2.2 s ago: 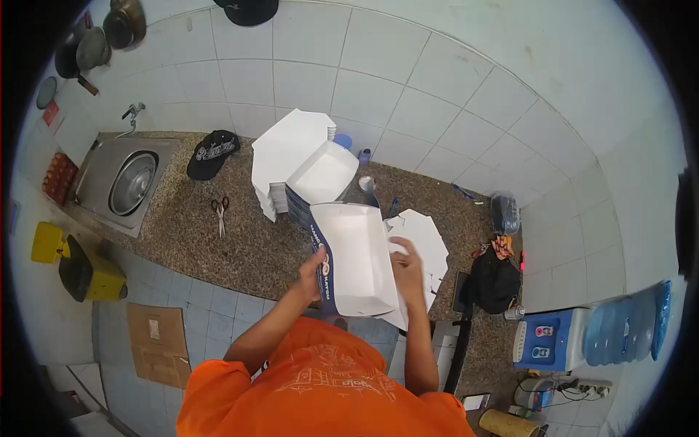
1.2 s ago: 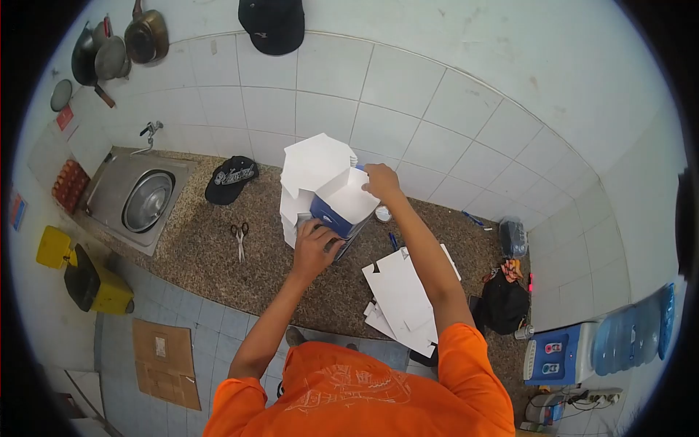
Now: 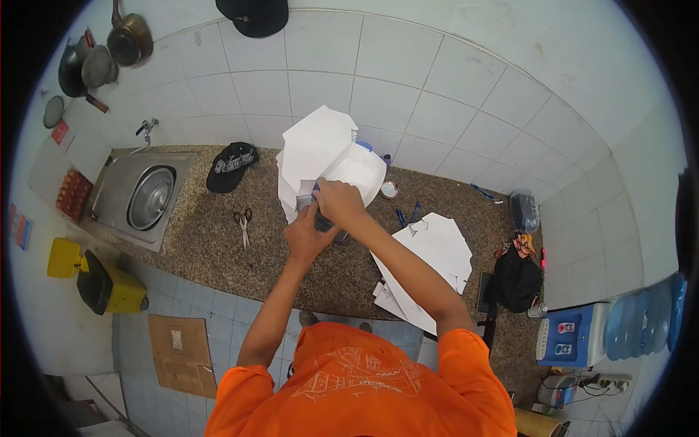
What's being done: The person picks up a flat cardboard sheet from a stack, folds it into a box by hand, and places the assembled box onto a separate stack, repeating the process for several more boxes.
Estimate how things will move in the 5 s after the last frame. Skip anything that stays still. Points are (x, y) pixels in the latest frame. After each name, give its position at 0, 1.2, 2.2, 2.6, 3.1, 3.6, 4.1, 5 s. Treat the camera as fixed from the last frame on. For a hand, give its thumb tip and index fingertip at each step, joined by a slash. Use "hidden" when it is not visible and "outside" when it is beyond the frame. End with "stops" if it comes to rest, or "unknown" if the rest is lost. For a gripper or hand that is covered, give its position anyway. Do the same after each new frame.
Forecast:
blue and white cardboard box: (428, 264) (428, 264) (408, 278) (436, 258) (412, 268) (434, 253) (429, 253) (429, 270)
left hand: (339, 224)/(320, 205) (351, 226)/(353, 214) (410, 274)/(404, 276) (435, 284)/(416, 249) (440, 259)/(436, 252) (458, 275)/(460, 274) (449, 277)/(452, 279) (444, 277)/(448, 283)
right hand: (317, 195)/(326, 190) (390, 154)/(391, 151) (412, 335)/(413, 322) (461, 310)/(462, 301) (453, 320)/(463, 309) (459, 308)/(478, 293) (452, 308)/(469, 293) (444, 312)/(453, 300)

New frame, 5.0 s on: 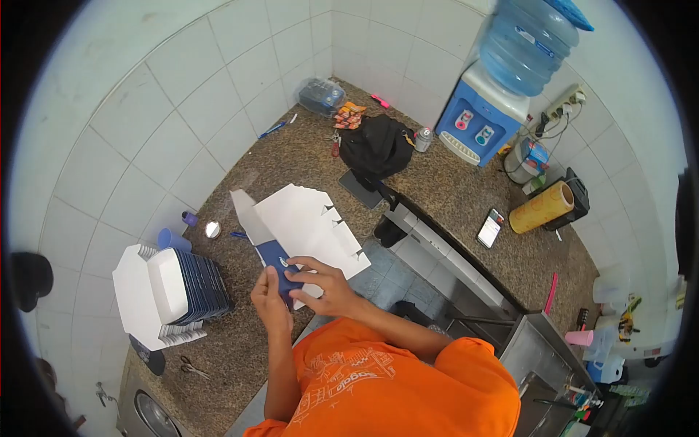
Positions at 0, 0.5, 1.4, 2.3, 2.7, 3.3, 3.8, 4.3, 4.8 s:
blue and white cardboard box: (273, 260) (264, 270) (289, 325) (260, 310) (302, 345) (281, 347) (236, 312) (260, 306) (236, 311)
left hand: (265, 269)/(278, 265) (253, 276)/(265, 269) (277, 323)/(268, 304) (258, 344)/(255, 332) (308, 350)/(316, 346) (290, 339)/(295, 333) (236, 300)/(251, 301) (232, 324)/(240, 307) (251, 346)/(208, 318)
right hand: (296, 293)/(291, 276) (287, 301)/(290, 292) (297, 324)/(288, 313) (292, 274)/(290, 257) (306, 344)/(289, 340) (272, 323)/(267, 321) (264, 308)/(252, 290) (265, 303)/(267, 286) (256, 282)/(252, 258)

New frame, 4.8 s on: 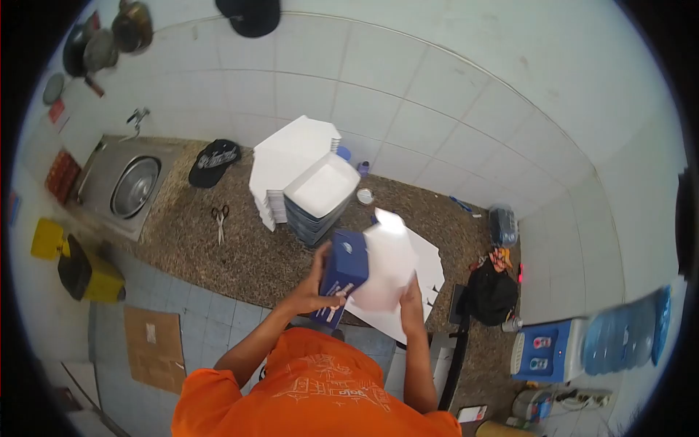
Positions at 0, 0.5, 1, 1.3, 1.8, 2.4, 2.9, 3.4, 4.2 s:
blue and white cardboard box: (360, 273) (343, 218) (316, 175) (318, 174) (313, 178) (316, 178) (317, 183) (320, 184) (325, 182)
blue and white cardboard box: (424, 273) (424, 273) (424, 273) (424, 273) (424, 273) (424, 273) (424, 273) (395, 278) (399, 282)
left hand: (347, 305)/(334, 247) (350, 267)/(326, 200) (306, 225)/(302, 216) (312, 222)/(300, 220) (305, 223)/(287, 207) (309, 225)/(283, 197) (322, 226)/(325, 210) (323, 228)/(326, 212) (369, 289)/(371, 281)
right hand: (401, 282)/(406, 265) (374, 231)/(361, 230) (343, 164)/(348, 157) (344, 162)/(350, 152) (317, 223)/(319, 214) (288, 205)/(294, 201) (333, 149)/(340, 155) (363, 327)/(370, 287) (415, 313)/(424, 312)

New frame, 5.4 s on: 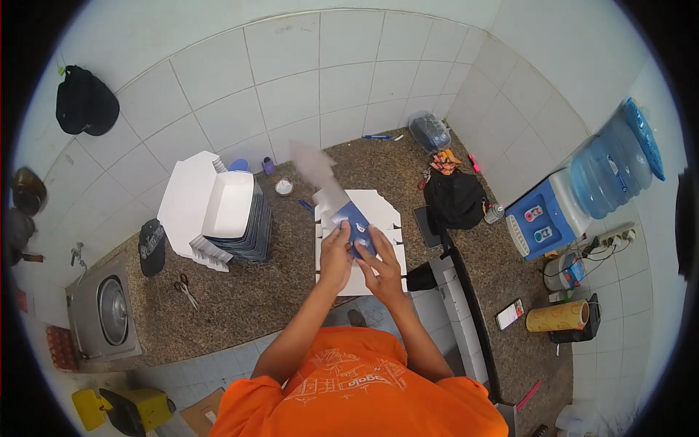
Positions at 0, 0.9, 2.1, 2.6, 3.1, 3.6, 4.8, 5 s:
blue and white cardboard box: (347, 221) (342, 304) (339, 309) (325, 304) (320, 296) (317, 280) (334, 285) (345, 289)
left hand: (345, 222)/(357, 224) (332, 290)/(330, 268) (336, 311)/(342, 315) (318, 294)/(325, 297) (314, 284)/(319, 289) (323, 277)/(326, 275) (287, 272)/(300, 245) (309, 310)/(323, 278)
right hand: (362, 259)/(356, 244) (347, 295)/(346, 283) (333, 278)/(326, 271) (324, 286)/(317, 278) (324, 269)/(317, 259) (331, 262)/(323, 251) (341, 266)/(345, 245) (344, 234)/(322, 243)

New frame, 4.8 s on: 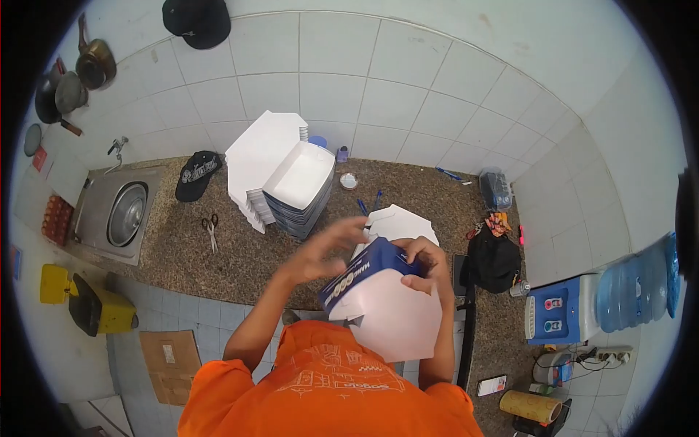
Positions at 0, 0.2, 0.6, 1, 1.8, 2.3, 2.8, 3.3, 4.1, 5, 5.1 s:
blue and white cardboard box: (382, 295) (386, 302) (363, 278) (323, 204) (289, 169) (295, 164) (297, 164) (299, 174) stops
blue and white cardboard box: (399, 227) (399, 227) (399, 227) (399, 227) (399, 227) (399, 227) (399, 227) (399, 227) (390, 252) (396, 232) (413, 231)
left hand: (345, 265)/(360, 244) (343, 306)/(362, 282) (326, 286)/(347, 267) (325, 248)/(298, 189) (296, 215)/(285, 218) (294, 217)/(270, 198) (294, 218)/(262, 193) (302, 218)/(302, 204) (365, 267)/(367, 261) (404, 246)/(406, 244) (409, 247)/(413, 244)
right hand: (397, 280)/(409, 263) (413, 253)/(387, 253) (381, 238)/(382, 225) (323, 205)/(324, 193) (307, 149)/(313, 135) (268, 194)/(280, 188) (272, 180)/(280, 176) (345, 186)/(347, 178) (385, 303)/(392, 289) (414, 285)/(426, 266) (420, 274)/(429, 254)

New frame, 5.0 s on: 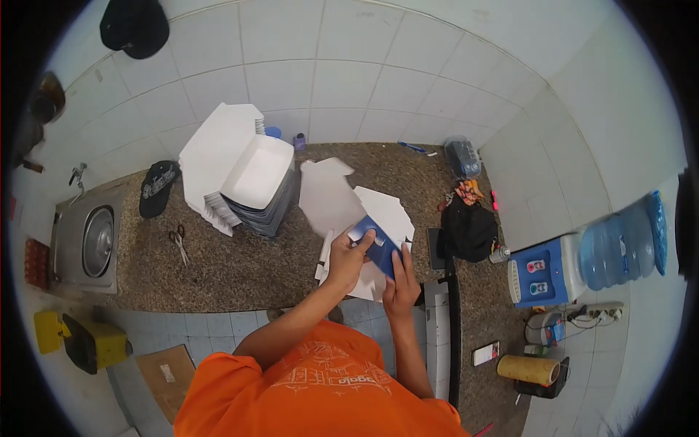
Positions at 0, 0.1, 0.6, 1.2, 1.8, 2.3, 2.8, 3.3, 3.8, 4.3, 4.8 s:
blue and white cardboard box: (355, 229) (370, 224) (378, 220) (353, 300) (355, 256) (339, 305) (335, 309) (333, 307) (322, 248) (348, 276) (328, 241)
left hand: (372, 232)/(374, 229) (377, 232)/(382, 229) (380, 243)/(389, 252) (345, 285)/(350, 270) (300, 275)/(317, 249) (334, 313)/(335, 314) (328, 294)/(333, 300) (340, 301)/(343, 300) (332, 234)/(339, 245) (324, 258)/(333, 251) (311, 281)/(297, 226)
right hand: (388, 271)/(398, 251) (393, 259)/(400, 237) (392, 259)/(397, 239) (358, 295)/(359, 281) (391, 274)/(394, 260) (355, 281)/(352, 269) (343, 284)/(339, 278) (341, 290)/(338, 285) (348, 262)/(351, 242) (363, 262)/(377, 250) (375, 232)/(373, 215)

